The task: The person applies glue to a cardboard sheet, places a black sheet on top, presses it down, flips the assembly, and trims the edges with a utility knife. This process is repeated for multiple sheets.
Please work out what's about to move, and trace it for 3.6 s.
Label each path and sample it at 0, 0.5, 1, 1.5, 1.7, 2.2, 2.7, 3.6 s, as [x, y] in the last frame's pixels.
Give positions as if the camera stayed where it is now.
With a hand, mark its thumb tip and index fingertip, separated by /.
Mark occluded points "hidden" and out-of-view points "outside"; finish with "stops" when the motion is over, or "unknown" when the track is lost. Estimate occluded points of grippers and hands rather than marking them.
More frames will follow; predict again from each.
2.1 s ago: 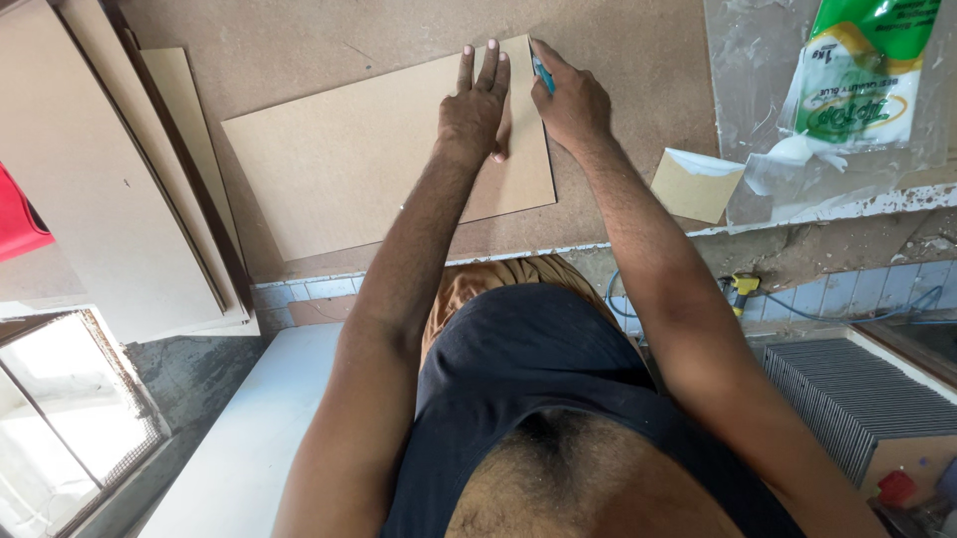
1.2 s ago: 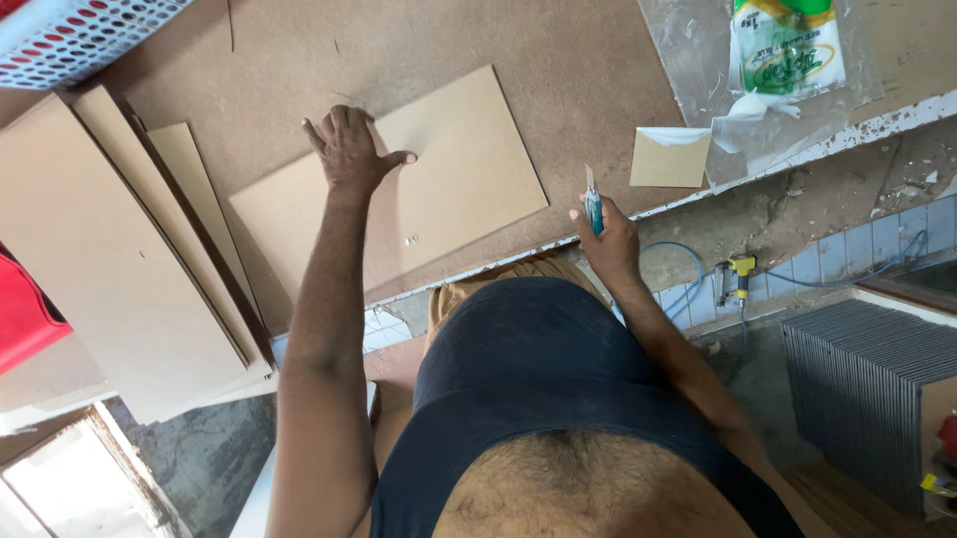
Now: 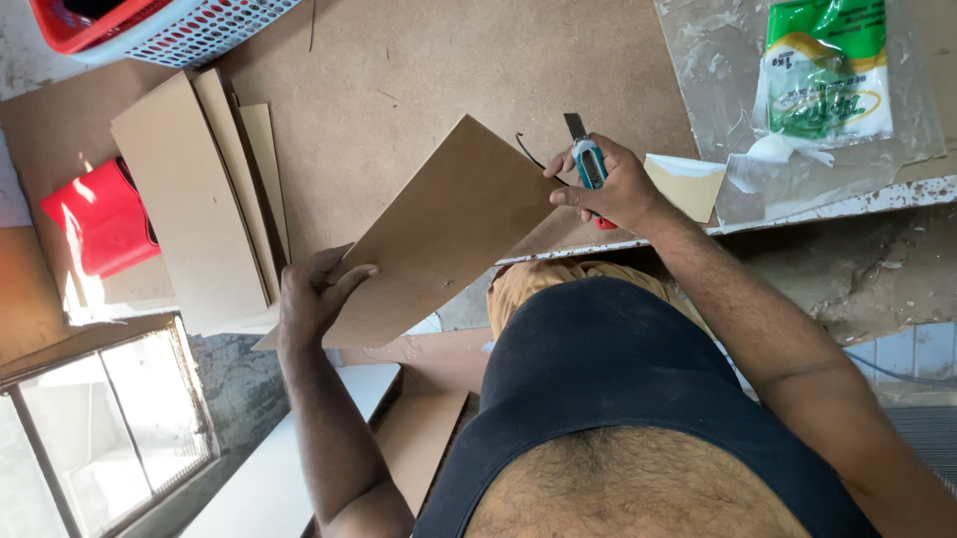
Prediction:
cardboard sheet with black backing: [426, 232] [416, 229] [349, 199] [294, 162] [275, 153] [271, 149] [308, 152] [339, 211]
teal and red utility knife: [589, 167] [673, 78] [704, 94] [475, 125] [420, 105] [405, 110] [470, 156] [545, 168]
thin black trimmed strip: [531, 154] [608, 154] [684, 153] [759, 153] stops
left hand: [372, 268]/[355, 246] [349, 277]/[333, 262] [341, 218]/[326, 224] [432, 170]/[366, 126] [436, 183]/[374, 134] [431, 191]/[378, 143] [439, 185]/[377, 134] [402, 282]/[384, 281]
right hand: [555, 194]/[573, 169] [640, 89]/[668, 70] [662, 96]/[682, 72] [444, 125]/[440, 96] [398, 108]/[388, 84] [386, 110]/[391, 103] [450, 157]/[435, 138] [491, 249]/[472, 203]

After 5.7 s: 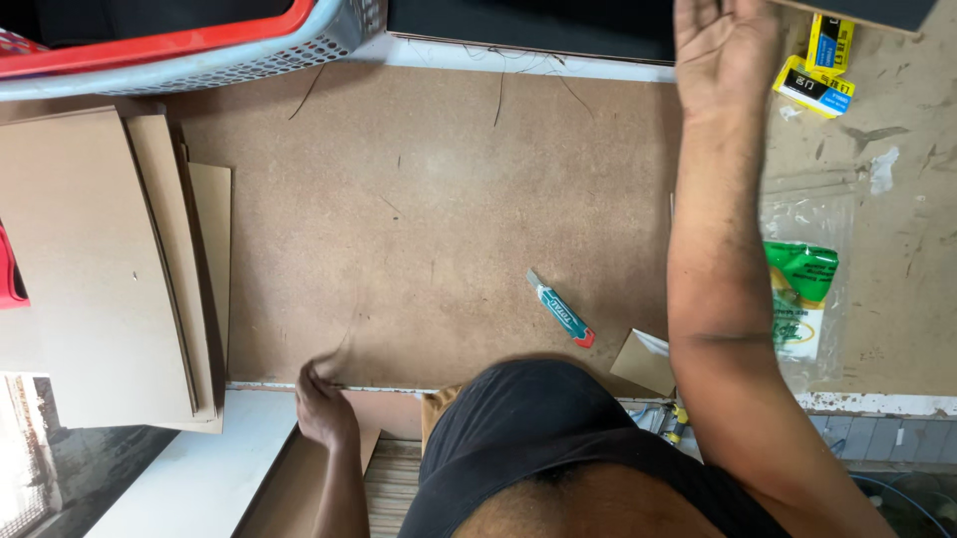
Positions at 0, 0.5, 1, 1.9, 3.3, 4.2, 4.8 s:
cardboard sheet with black backing: [860, 12] [572, 16] [603, 45] stops
teal and red utility knife: [561, 309] [561, 309] [567, 284] [556, 134] stops
plain brown cardboard sheet: [90, 266] [90, 266] [90, 266] [162, 253] [473, 230] stops
small cardboard glue spreader: [644, 363] [644, 363] [644, 363] [662, 309] [743, 419] [703, 281] [669, 291]
thin black trimmed strip: [751, 340] [751, 340] [751, 340] [751, 340] [722, 249] hidden hidden
left hand: [316, 378]/[309, 368] [283, 462]/[256, 487] [215, 263]/[120, 270] [230, 298]/[231, 285] [727, 233]/[739, 232] [373, 386]/[367, 386] [312, 305]/[302, 299]
right hand: outside [623, 27]/[611, 28] [566, 270]/[590, 243] [633, 327]/[708, 339] [805, 457]/[798, 442] [750, 324]/[761, 312] [687, 330]/[690, 313]

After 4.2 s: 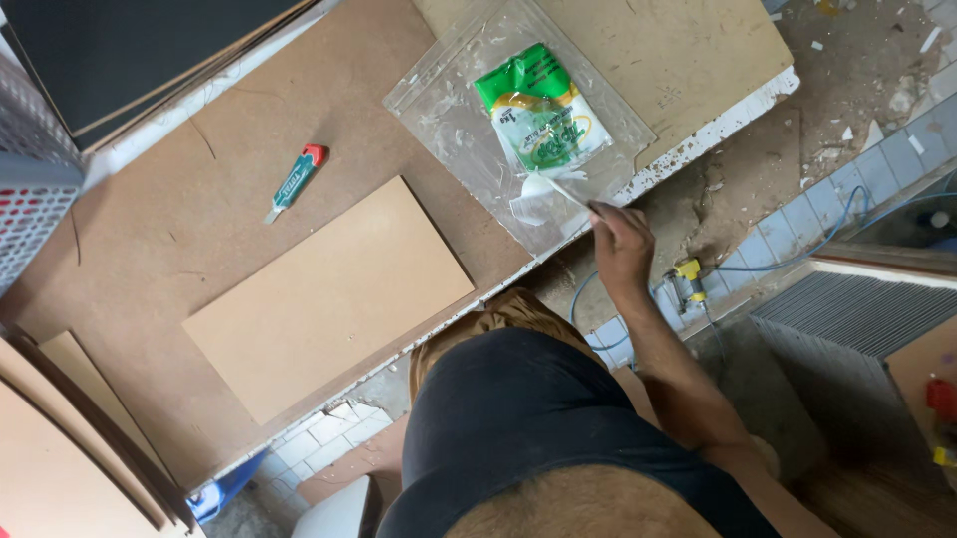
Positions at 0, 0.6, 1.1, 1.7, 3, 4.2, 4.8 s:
plain brown cardboard sheet: [329, 299] [329, 299] [372, 319] [403, 337] [335, 331] [330, 303] [365, 317]
small cardboard glue spreader: [570, 197] [525, 258] [451, 429] [298, 516] [377, 453] [289, 410] [463, 404]
left hand: [349, 465]/[347, 468] [258, 432]/[248, 433] [280, 368]/[253, 335] [319, 392]/[296, 358] [336, 403]/[334, 417] [323, 375]/[296, 334] [346, 381]/[343, 359]
right hand: [596, 217]/[596, 201] [558, 257]/[545, 242] [508, 377]/[503, 361] [372, 467]/[356, 460] [448, 402]/[446, 383] [373, 354]/[371, 345] [512, 382]/[513, 369]

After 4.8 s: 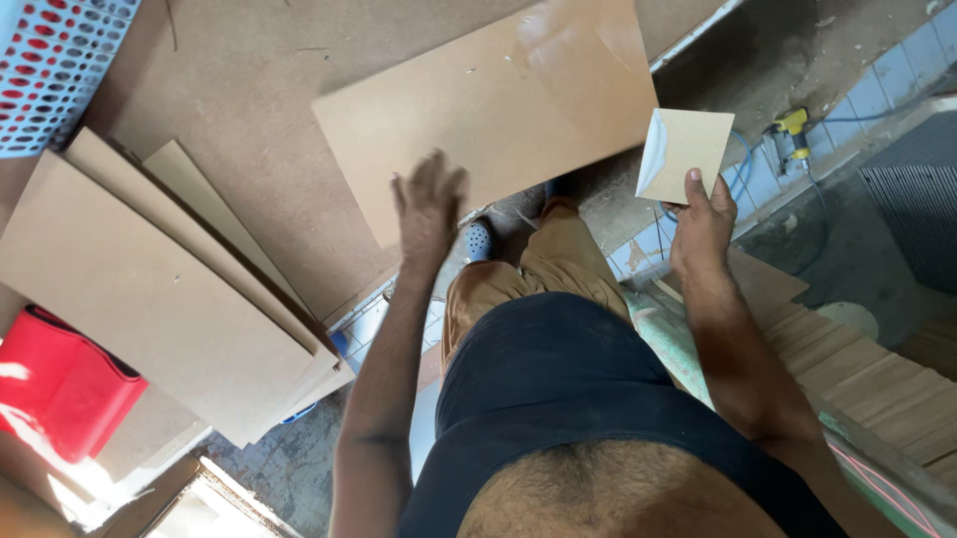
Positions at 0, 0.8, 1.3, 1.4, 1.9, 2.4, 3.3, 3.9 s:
plain brown cardboard sheet: [490, 112] [509, 93] [505, 107] [504, 112] [503, 111] [497, 105] [462, 123] [465, 92]
small cardboard glue spreader: [685, 155] [581, 159] [447, 228] [424, 255] [517, 117] [402, 246] [538, 179] [501, 231]
left hand: [463, 193]/[464, 163] [405, 175]/[360, 127] [405, 182]/[366, 142] [392, 176]/[369, 143] [375, 178]/[368, 149] [374, 173]/[371, 144] [399, 207]/[395, 225] [439, 186]/[412, 135]
right hand: [694, 170]/[687, 160] [594, 188]/[592, 168] [472, 246]/[463, 233] [453, 260]/[445, 248] [534, 143]/[536, 141] [426, 256]/[420, 248] [556, 194]/[549, 179] [511, 247]/[505, 233]

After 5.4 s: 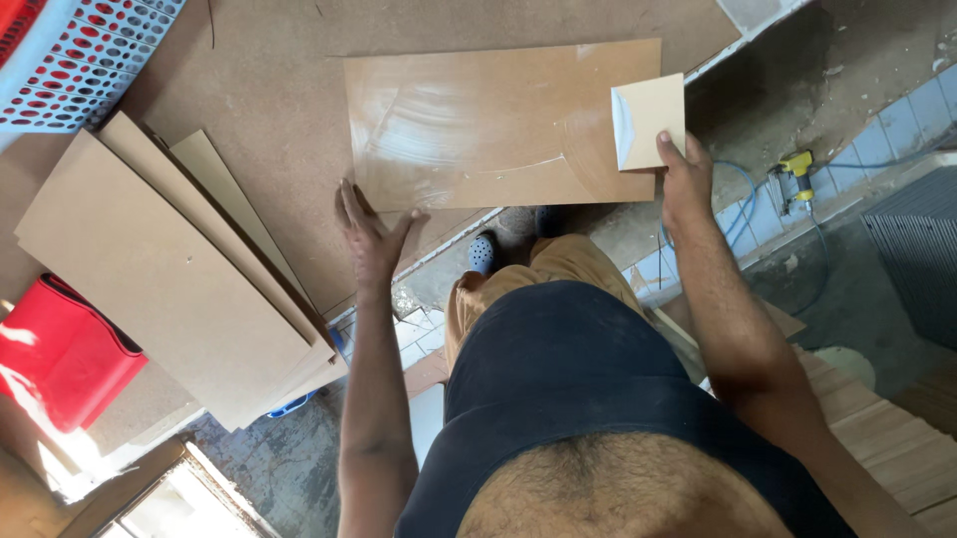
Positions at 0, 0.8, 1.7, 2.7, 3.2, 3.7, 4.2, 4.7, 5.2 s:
plain brown cardboard sheet: [504, 124] [500, 151] [500, 150] [434, 112] stops
small cardboard glue spreader: [649, 123] [589, 166] [539, 216] [705, 15] [694, 15] stops
flexible black sheet: hidden hidden hidden hidden hidden outside outside [803, 228] [643, 259]
left hand: [425, 213]/[342, 176] [441, 275]/[389, 254] [442, 275]/[386, 255] [352, 199]/[311, 190] unknown
right hand: [661, 136]/[658, 125] [609, 193]/[607, 188] [566, 216]/[566, 213] [712, 31]/[701, 32] [693, 132]/[705, 128] [716, 130]/[727, 120] outside outside [823, 93]/[829, 90]

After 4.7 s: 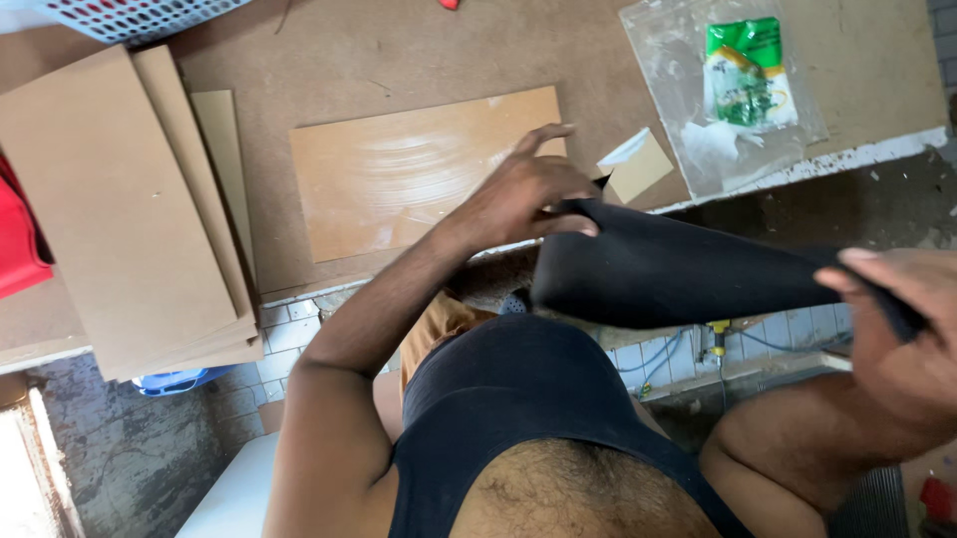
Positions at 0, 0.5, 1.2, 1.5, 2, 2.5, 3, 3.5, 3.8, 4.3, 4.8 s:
flexible black sheet: [688, 272] [576, 312] [452, 242] [449, 219] [441, 195] [441, 192] [446, 189] [453, 182] [451, 182] [456, 185] [453, 174]
left hand: [594, 238]/[598, 205] [433, 289]/[426, 274] [312, 235]/[309, 235] [307, 191]/[307, 193] [302, 161]/[302, 165] [305, 157]/[306, 162] [309, 158]/[310, 164] [323, 165]/[308, 169] [340, 242]/[329, 243] [334, 257]/[330, 257] [352, 239]/[320, 228]
right hand: [824, 272]/[847, 249] [713, 222]/[717, 222] [572, 179]/[575, 176] [565, 137]/[572, 139] [553, 113]/[561, 115] [554, 109]/[563, 115] [552, 104]/[563, 110] [569, 132]/[581, 128] [580, 204]/[590, 200] [592, 205]/[596, 202] [550, 185]/[575, 165]

